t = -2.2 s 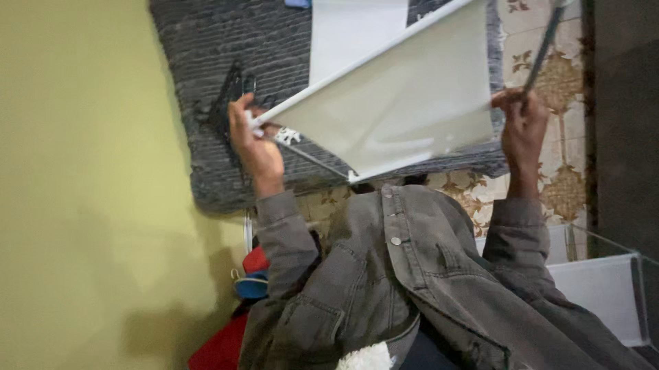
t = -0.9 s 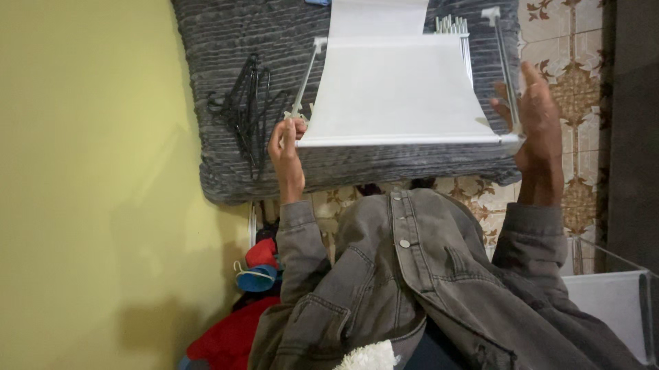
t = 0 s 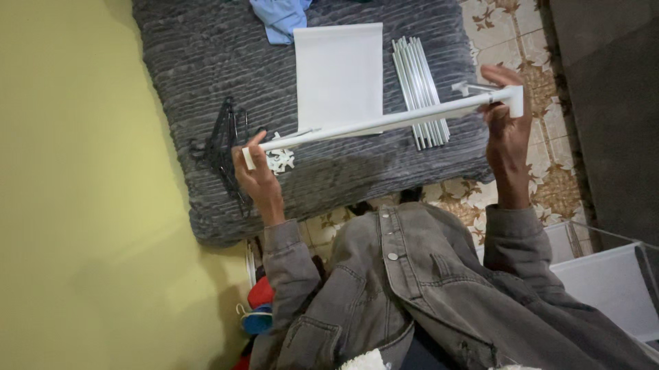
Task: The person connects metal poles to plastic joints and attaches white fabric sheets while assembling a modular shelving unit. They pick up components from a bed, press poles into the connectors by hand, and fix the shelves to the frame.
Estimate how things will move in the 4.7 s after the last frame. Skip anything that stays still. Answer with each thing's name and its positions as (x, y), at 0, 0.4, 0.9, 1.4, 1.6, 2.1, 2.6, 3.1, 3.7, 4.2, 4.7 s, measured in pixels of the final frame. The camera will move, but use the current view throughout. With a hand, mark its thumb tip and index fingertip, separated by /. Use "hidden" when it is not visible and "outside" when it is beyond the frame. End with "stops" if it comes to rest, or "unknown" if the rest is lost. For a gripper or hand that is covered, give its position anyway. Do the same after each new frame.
white fabric shelf panel with attached poles: (376, 124) (366, 130) (368, 133) (367, 132) (365, 124) (367, 139) (342, 149) (320, 141) (338, 146) (346, 117) (323, 87)
metal pole with white end connectors: (486, 91) (480, 122) (462, 127) (467, 141) (469, 144) (469, 127) (467, 130) (462, 145) (455, 154) (476, 99) (458, 106)
left hand: (252, 148)/(264, 136) (245, 137)/(263, 142) (239, 139)/(255, 140) (242, 143)/(259, 147) (239, 149)/(258, 166) (240, 150)/(257, 162) (244, 151)/(260, 166) (248, 156)/(264, 167) (244, 166)/(259, 180) (237, 169)/(251, 173) (283, 179)/(297, 172)
right hand: (504, 108)/(486, 78) (494, 97)/(481, 103) (482, 76)/(469, 101) (484, 71)/(471, 99) (484, 70)/(471, 97) (487, 78)/(470, 102) (496, 96)/(482, 114) (489, 95)/(471, 113) (462, 83)/(450, 106) (483, 84)/(483, 78) (512, 101)/(516, 87)

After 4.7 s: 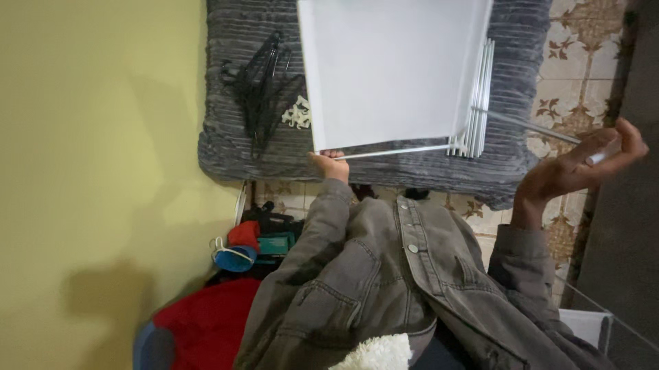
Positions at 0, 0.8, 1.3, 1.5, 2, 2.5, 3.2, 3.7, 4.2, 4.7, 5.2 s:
white fabric shelf panel with attached poles: (391, 67) (381, 42) stops
metal pole with white end connectors: (535, 128) (502, 132) (390, 94) (393, 76) (457, 60) (537, 91) (520, 96) (525, 96) (517, 94) (469, 70) (380, 82)
left hand: (307, 147)/(323, 145) (389, 117)/(407, 122) (424, 111)/(440, 110) (422, 106)/(436, 105) (435, 120)/(446, 117) (445, 163)/(446, 160) (455, 159)/(445, 157) (460, 164)/(450, 173) (451, 160)/(440, 166) (433, 137)/(436, 145) (409, 95)/(423, 102)
right hand: (600, 142)/(607, 127) (619, 152)/(622, 142) (497, 115)/(485, 110) (448, 126)/(441, 124) (470, 120)/(461, 126) (497, 111)/(478, 113) (511, 107)/(490, 127) (522, 105)/(498, 129) (525, 97)/(495, 118) (455, 139)/(441, 141) (478, 148)/(449, 150)

